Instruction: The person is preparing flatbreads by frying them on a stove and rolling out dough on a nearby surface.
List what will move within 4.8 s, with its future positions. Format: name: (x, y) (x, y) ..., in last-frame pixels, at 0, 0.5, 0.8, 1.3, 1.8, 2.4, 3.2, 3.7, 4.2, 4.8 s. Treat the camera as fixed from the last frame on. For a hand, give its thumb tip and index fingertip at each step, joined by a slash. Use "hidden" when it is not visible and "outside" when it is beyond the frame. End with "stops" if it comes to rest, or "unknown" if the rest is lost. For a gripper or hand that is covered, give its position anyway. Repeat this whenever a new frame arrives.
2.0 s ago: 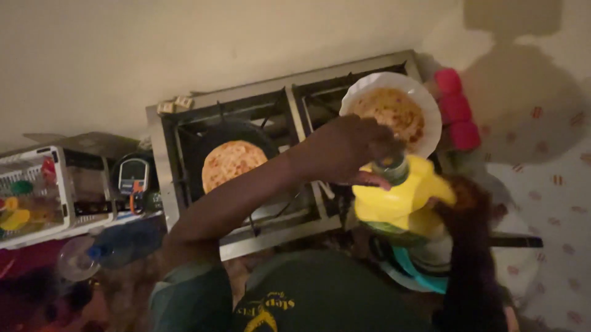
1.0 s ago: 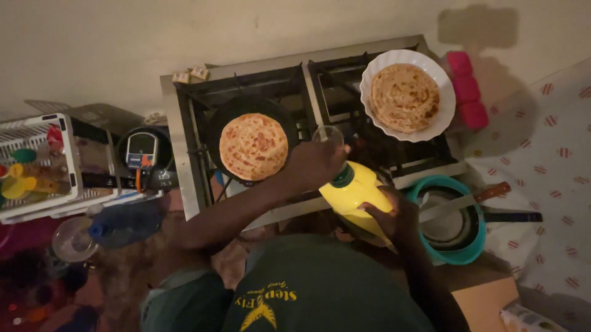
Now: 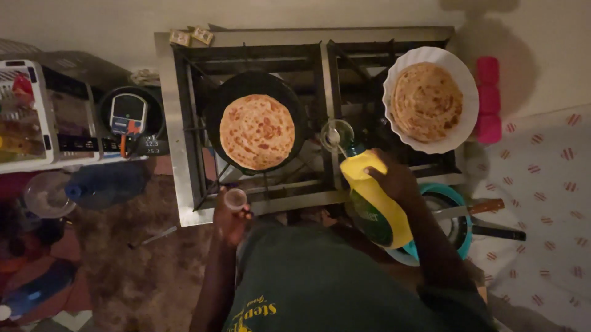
yellow cooking oil bottle: (376, 196) (380, 198) (383, 199) (383, 202) (384, 203) (385, 198) (368, 202) (358, 219) (347, 233) (339, 229)
clear plastic bottle cap: (235, 199) (229, 199) (228, 198) (226, 198) (228, 201) (229, 200) (337, 141) (335, 164) (331, 198) (326, 205)
left hand: (224, 187)/(239, 197) (215, 187)/(231, 196) (213, 187)/(230, 195) (212, 185)/(228, 195) (213, 188)/(229, 197) (216, 188)/(231, 197) (335, 133)/(335, 131) (362, 193)/(365, 169) (353, 221)/(360, 199) (342, 234)/(347, 214)
right hand: (363, 167)/(371, 148) (369, 166)/(375, 148) (371, 167)/(377, 149) (374, 169)/(381, 150) (373, 170)/(379, 152) (377, 166)/(387, 145) (368, 201)/(389, 170) (350, 220)/(371, 192) (336, 235)/(354, 203) (331, 236)/(344, 205)

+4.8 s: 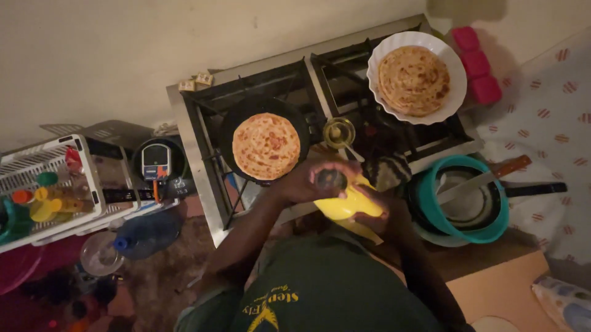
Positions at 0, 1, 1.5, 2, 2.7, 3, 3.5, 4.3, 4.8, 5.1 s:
yellow cooking oil bottle: (351, 205) outside outside outside outside stops
clear plastic bottle cap: (330, 181) outside outside outside hidden hidden hidden hidden hidden hidden
metal spoon: (347, 147) (347, 147) (347, 147) (347, 147) (347, 147) (347, 147) (347, 147) (347, 147) (347, 143) (343, 136)
left hand: (350, 203)/(351, 185) (256, 182)/(256, 182) unknown
right hand: (350, 220)/(354, 188) outside outside outside (448, 103)/(454, 103) (338, 182)/(350, 171) (330, 216)/(332, 212) (347, 236)/(350, 230) (349, 155)/(359, 152) (352, 140)/(352, 135)

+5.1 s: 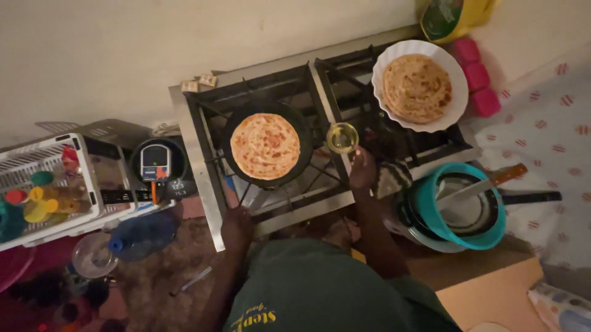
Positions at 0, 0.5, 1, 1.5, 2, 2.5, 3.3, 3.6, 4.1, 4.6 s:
metal spoon: (350, 146) (351, 130) (295, 177) (300, 177) (305, 177) (311, 178) (317, 183) (341, 187) (314, 180) (341, 179)
browned round flatbread: (265, 146) (265, 146) (265, 147) (291, 149) (276, 146) stops
left hand: (248, 213)/(249, 211) (246, 213)/(245, 212) (268, 164)/(266, 165) (296, 149)/(298, 146) (289, 150)/(286, 137) (296, 146)/(290, 131) (290, 158)/(273, 136) (277, 187)/(272, 198) (271, 198)/(267, 202) (286, 207)/(280, 216)
right hand: (358, 150)/(358, 145) (370, 145)/(362, 139) (316, 168)/(314, 168) (336, 178)/(329, 177) (327, 175)/(322, 173) (310, 192)/(310, 182) (327, 195)/(326, 192) (351, 208)/(350, 198) (330, 201)/(326, 192) (356, 201)/(350, 191)

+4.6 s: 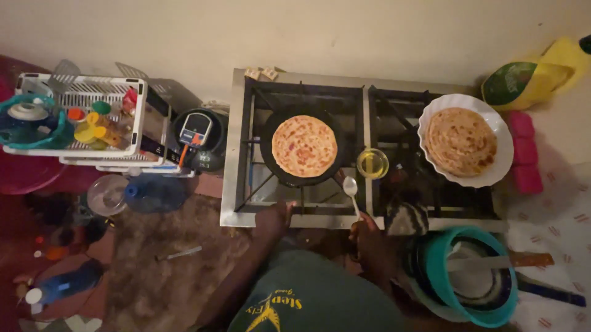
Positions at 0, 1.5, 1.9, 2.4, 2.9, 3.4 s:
metal spoon: (353, 196) (375, 210) (363, 218) (349, 191) (258, 158) (251, 173)
left hand: (293, 206)/(284, 214) (316, 157)/(303, 134) (319, 145)/(322, 128) (325, 164)/(324, 162) (257, 173)/(254, 184) (245, 185)/(247, 198)
right hand: (360, 222)/(357, 212) (366, 236)/(360, 239) (357, 243)/(352, 244) (344, 215)/(339, 212) (293, 165)/(291, 150) (293, 154)/(299, 139)

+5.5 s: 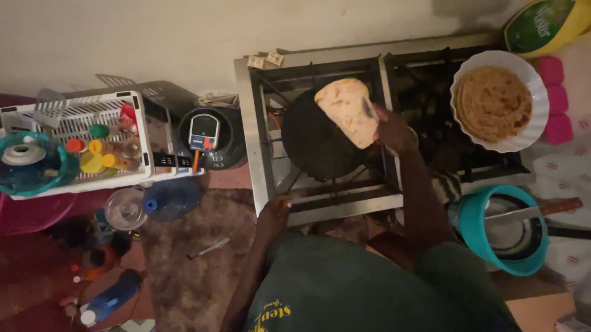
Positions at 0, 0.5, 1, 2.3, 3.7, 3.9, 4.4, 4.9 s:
metal spoon: hidden hidden hidden (357, 171) (383, 134) (354, 163) (369, 168) (366, 177)
browned round flatbread: hidden (330, 151) (326, 131) (329, 135) (320, 132) (317, 132) (342, 138) (318, 134)
left hand: (291, 200)/(289, 197) (301, 201)/(294, 196) (301, 207)/(296, 200) (338, 203)/(338, 191) (327, 164)/(322, 155) (324, 156)/(320, 148) (357, 151)/(357, 144) (333, 145)/(319, 127)
right hand: (377, 124)/(364, 117) (355, 163)/(353, 161) (332, 171)/(327, 156) (353, 184)/(359, 172) (389, 151)/(389, 149) (363, 165)/(364, 167) (364, 184)/(368, 167) (372, 192)/(368, 177)

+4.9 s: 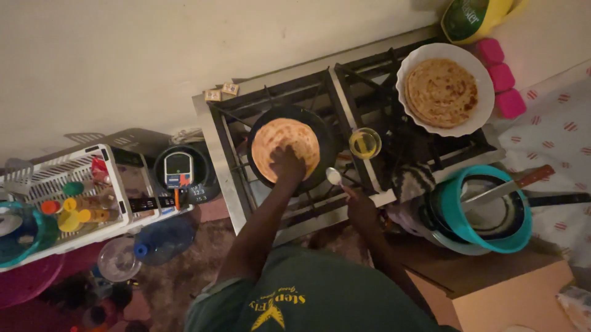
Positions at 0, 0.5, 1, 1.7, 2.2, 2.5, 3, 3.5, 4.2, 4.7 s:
metal spoon: (340, 183) (344, 184) (299, 163) (264, 205) (262, 189) (291, 163) (323, 171) hidden hidden hidden
browned round flatbread: hidden hidden hidden hidden hidden hidden hidden (298, 149) (305, 114) (299, 152)
left hand: (303, 158)/(286, 144) (313, 155)/(301, 139) (314, 195)/(306, 181) (268, 216)/(272, 222) (268, 202)/(272, 198) (308, 188)/(304, 177) (293, 139)/(292, 138) (268, 138)/(275, 139) (316, 161)/(304, 143) (299, 218)/(303, 208)
right hand: (348, 196)/(342, 182) (352, 197)/(347, 187) (305, 185)/(302, 179) (277, 153)/(277, 136) (274, 160)/(274, 149) (299, 177)/(297, 167) (325, 175)/(323, 174) (312, 185)/(314, 186) (308, 138)/(308, 124) (307, 190)/(296, 179)

